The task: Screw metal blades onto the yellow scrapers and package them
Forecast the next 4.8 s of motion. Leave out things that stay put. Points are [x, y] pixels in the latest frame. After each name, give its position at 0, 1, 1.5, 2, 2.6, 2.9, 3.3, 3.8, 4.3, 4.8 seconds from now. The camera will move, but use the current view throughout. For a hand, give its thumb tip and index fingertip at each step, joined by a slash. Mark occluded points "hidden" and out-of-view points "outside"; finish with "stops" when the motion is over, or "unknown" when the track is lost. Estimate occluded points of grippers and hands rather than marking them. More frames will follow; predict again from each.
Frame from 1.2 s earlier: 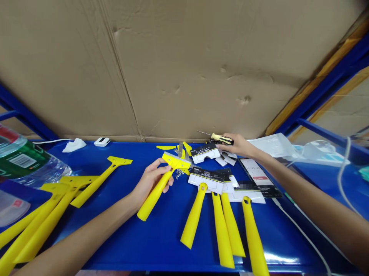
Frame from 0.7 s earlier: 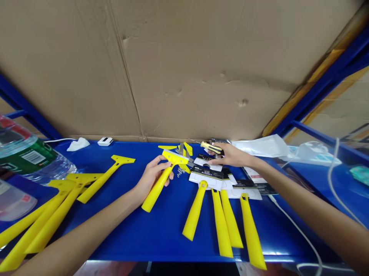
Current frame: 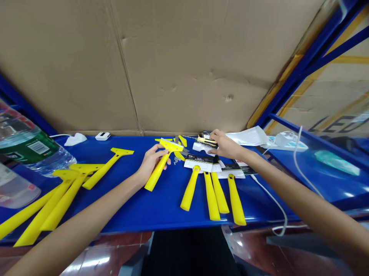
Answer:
cream and black screwdriver: [205, 141] [207, 142] [215, 148] [212, 148] [192, 164] [195, 168] [204, 158] [212, 148] [210, 144] [221, 137]
yellow scraper with fitted blade: [161, 165] [162, 163] [160, 159] [158, 158] [158, 126] [196, 108] [191, 127] [197, 162] [199, 179] [201, 165]
black and white packaging card: [204, 146] [203, 148] [207, 131] [201, 124] [186, 142] [187, 147] [192, 149] [193, 145] [195, 151] [202, 140]
left hand: [171, 150]/[167, 148] [171, 150]/[168, 146] [166, 145]/[163, 141] [165, 144]/[162, 140] [160, 111]/[151, 105] [200, 94]/[189, 86] [193, 121]/[185, 118] [196, 147]/[194, 140] [200, 152]/[200, 149] [176, 130]/[184, 138]
right hand: [208, 152]/[209, 143] [210, 151]/[212, 146] [223, 139]/[221, 144] [219, 142]/[216, 147] [208, 158]/[192, 154] [210, 163]/[201, 165] [213, 155]/[211, 158] [216, 153]/[219, 156] [207, 150]/[215, 154] [212, 143]/[221, 150]

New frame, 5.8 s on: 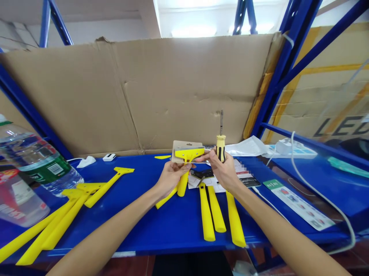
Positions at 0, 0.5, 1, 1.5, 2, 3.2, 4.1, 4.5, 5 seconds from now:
cream and black screwdriver: [218, 147] [229, 140] [213, 154] [218, 167] [217, 159] [224, 166] [216, 154] [206, 159] [206, 165]
yellow scraper with fitted blade: [185, 172] [182, 176] [175, 189] [174, 188] [175, 195] [176, 176] [153, 178] [172, 195] [186, 193]
black and white packaging card: [187, 150] [185, 152] [179, 160] [175, 158] [184, 161] [174, 154] [167, 158] [185, 171] [192, 171]
yellow scraper in card packaging: [167, 198] [167, 198] [167, 198] [167, 198] [167, 198] hidden [174, 186] [196, 206] [196, 206]
left hand: [194, 164]/[192, 161] [186, 154]/[188, 160] [187, 168]/[173, 179] [183, 165]/[170, 180] [191, 171]/[179, 182] [192, 163]/[193, 168] [175, 159]/[170, 166] [192, 170]/[189, 181] [198, 170]/[198, 181]

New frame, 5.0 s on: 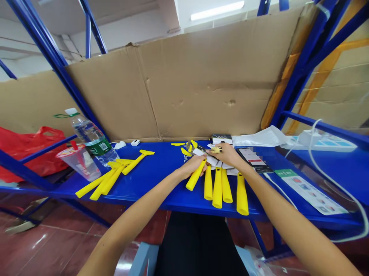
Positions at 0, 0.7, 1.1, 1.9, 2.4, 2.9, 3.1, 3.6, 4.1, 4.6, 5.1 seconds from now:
cream and black screwdriver: [216, 150] [217, 152] [225, 142] [194, 136] [192, 139] [195, 135] [196, 139] [194, 140] [190, 119] [174, 140] [178, 139]
yellow scraper: [136, 162] [136, 162] [141, 157] [162, 150] [162, 153] [162, 153] [161, 152] [160, 152] [160, 153] [158, 155] [159, 157]
yellow plastic clamp plate: hidden hidden hidden hidden hidden hidden hidden hidden [182, 122] [169, 149] [168, 150]
left hand: [208, 153]/[207, 162] [181, 166]/[180, 161] [146, 156]/[145, 151] [164, 140]/[165, 142] [166, 143]/[167, 145] [167, 143]/[167, 146] [167, 142]/[167, 145] [167, 142]/[168, 145] [167, 141]/[168, 144] [168, 142]/[170, 145] [172, 144]/[171, 149]
right hand: [206, 151]/[215, 155] [204, 153]/[216, 157] [209, 139]/[213, 151] [185, 139]/[197, 144] [186, 147]/[197, 143] [191, 145]/[199, 142] [192, 146]/[201, 143] [190, 147]/[200, 143] [181, 125]/[192, 128] [167, 147]/[177, 147] [172, 144]/[178, 148]

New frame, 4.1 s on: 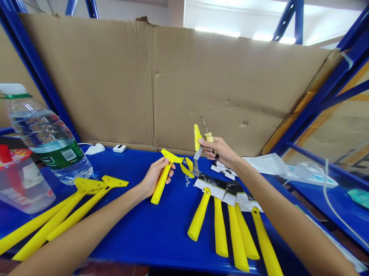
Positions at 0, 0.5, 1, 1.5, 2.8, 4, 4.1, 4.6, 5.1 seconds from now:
cream and black screwdriver: [209, 137] [186, 161] [189, 160] [187, 156] [190, 160] [204, 135] [202, 137] [190, 150] [186, 154]
yellow scraper: [163, 178] [163, 183] [164, 184] [165, 186] [171, 194] [170, 193] [171, 193] [171, 198] [170, 196]
yellow plastic clamp plate: [197, 138] [176, 173] [173, 172] [175, 171] [188, 179] [185, 176] [185, 177] [189, 188] [188, 186]
metal blade: hidden hidden hidden hidden hidden [197, 149] [197, 151] [189, 166] [188, 171]
left hand: [172, 159]/[171, 163] [176, 163]/[175, 165] [179, 165]/[175, 169] [179, 170]/[177, 175] [189, 182]/[187, 194] [187, 178]/[185, 192] [188, 178]/[185, 193] [192, 191]/[192, 203] [190, 189]/[191, 202]
right hand: [198, 143]/[208, 147] [177, 172]/[186, 171] [181, 166]/[186, 172] [177, 168]/[178, 166] [183, 169]/[193, 172] [194, 143]/[200, 142] [192, 144]/[199, 143] [183, 157]/[187, 158] [179, 162]/[185, 163]

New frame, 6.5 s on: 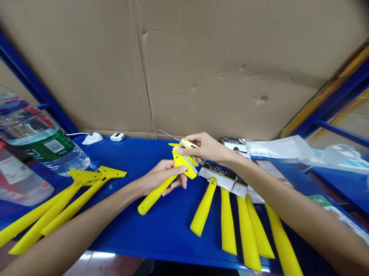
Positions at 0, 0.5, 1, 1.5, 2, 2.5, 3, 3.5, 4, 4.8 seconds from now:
cream and black screwdriver: [186, 143] [192, 136] [197, 133] [193, 138] [193, 144] [193, 145] [193, 145] [192, 146] stops
yellow plastic clamp plate: [184, 163] [180, 158] [183, 162] [185, 166] [186, 167] [182, 161] [181, 160] stops
metal blade: [188, 160] [186, 145] [188, 141] [181, 145] [182, 151] [189, 158] [189, 159] [186, 156] [185, 155] [182, 154]
left hand: [187, 166]/[185, 183] [186, 160]/[183, 175] [189, 164]/[185, 181] [188, 169]/[186, 182] [188, 171]/[186, 186] [186, 164]/[184, 180] [187, 162]/[184, 175] [185, 158]/[183, 166] [187, 162]/[184, 176] [186, 163]/[183, 171]
right hand: [177, 154]/[181, 153] [184, 146]/[190, 148] [183, 144]/[190, 144] [182, 152]/[184, 147] [182, 158]/[188, 154] [185, 163]/[187, 155] [184, 162]/[187, 155] [182, 160]/[187, 156] [182, 163]/[186, 157] [181, 165]/[182, 156]

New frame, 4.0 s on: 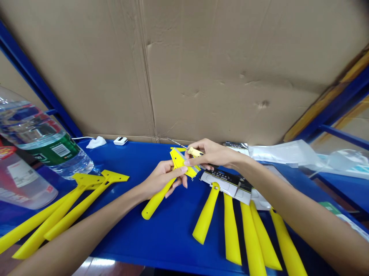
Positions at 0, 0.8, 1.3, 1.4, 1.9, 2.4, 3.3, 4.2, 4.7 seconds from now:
cream and black screwdriver: [193, 152] [192, 152] [193, 147] [194, 146] [195, 147] [204, 170] [193, 171] [196, 158] [189, 159]
yellow scraper: [165, 187] [164, 187] [166, 183] [167, 181] [168, 180] [156, 162] [153, 161] [160, 174] [161, 181]
yellow plastic clamp plate: [183, 163] [182, 163] [182, 159] [182, 157] [181, 158] [159, 139] [154, 138] [171, 155] [174, 158]
metal blade: [187, 159] [185, 159] [182, 153] [181, 151] [181, 152] [161, 135] [155, 134] [173, 151] [176, 154]
left hand: [189, 167]/[186, 181] [189, 168]/[185, 175] [185, 162]/[186, 160] [185, 162]/[186, 159] [183, 161]/[185, 158] [165, 143]/[163, 144] [160, 141]/[158, 141] [175, 156]/[174, 156] [179, 162]/[181, 162]
right hand: [184, 168]/[189, 162] [183, 169]/[184, 160] [182, 162]/[186, 158] [182, 160]/[185, 158] [181, 158]/[185, 158] [202, 180]/[203, 179] [191, 181]/[190, 182] [184, 163]/[185, 163] [179, 165]/[182, 164]

